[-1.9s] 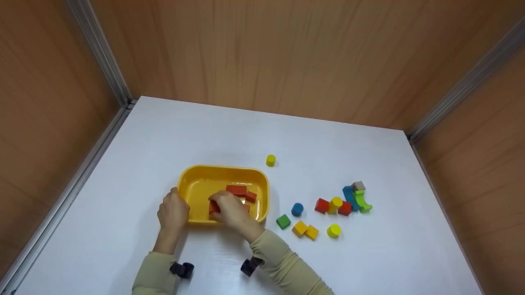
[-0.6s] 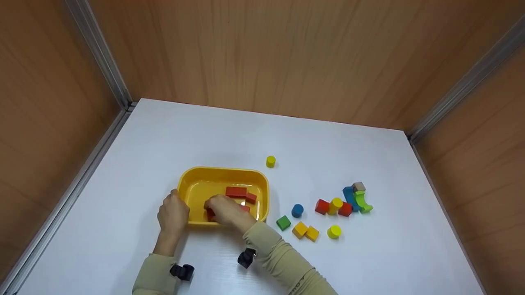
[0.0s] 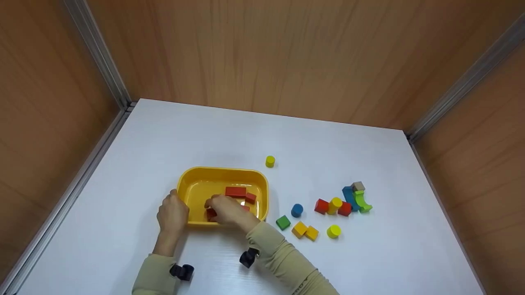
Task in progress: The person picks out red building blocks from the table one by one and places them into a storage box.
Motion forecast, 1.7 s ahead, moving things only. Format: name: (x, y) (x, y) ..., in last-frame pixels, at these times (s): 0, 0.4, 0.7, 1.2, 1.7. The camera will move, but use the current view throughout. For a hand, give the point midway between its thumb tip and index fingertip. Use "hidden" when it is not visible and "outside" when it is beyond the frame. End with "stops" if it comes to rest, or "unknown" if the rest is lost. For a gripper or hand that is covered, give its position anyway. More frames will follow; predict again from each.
right hand: (204, 216) (206, 211) (213, 206) (236, 200) (256, 199)

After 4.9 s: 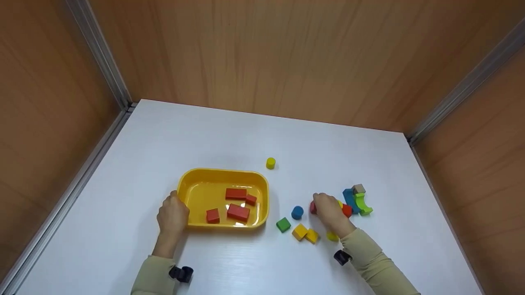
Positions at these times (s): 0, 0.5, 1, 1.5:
red cube block: (314, 207) (309, 203) (297, 199) (281, 194)
right hand: (311, 207) (307, 205) (294, 201) (278, 196)

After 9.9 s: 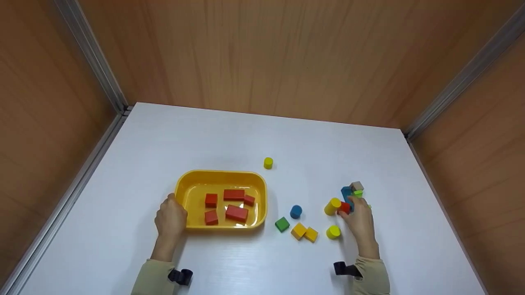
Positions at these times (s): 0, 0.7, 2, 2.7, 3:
red cube block: (345, 208) (344, 208) (355, 210) (344, 204) (333, 201)
right hand: (341, 205) (339, 207) (350, 209) (340, 203) (330, 200)

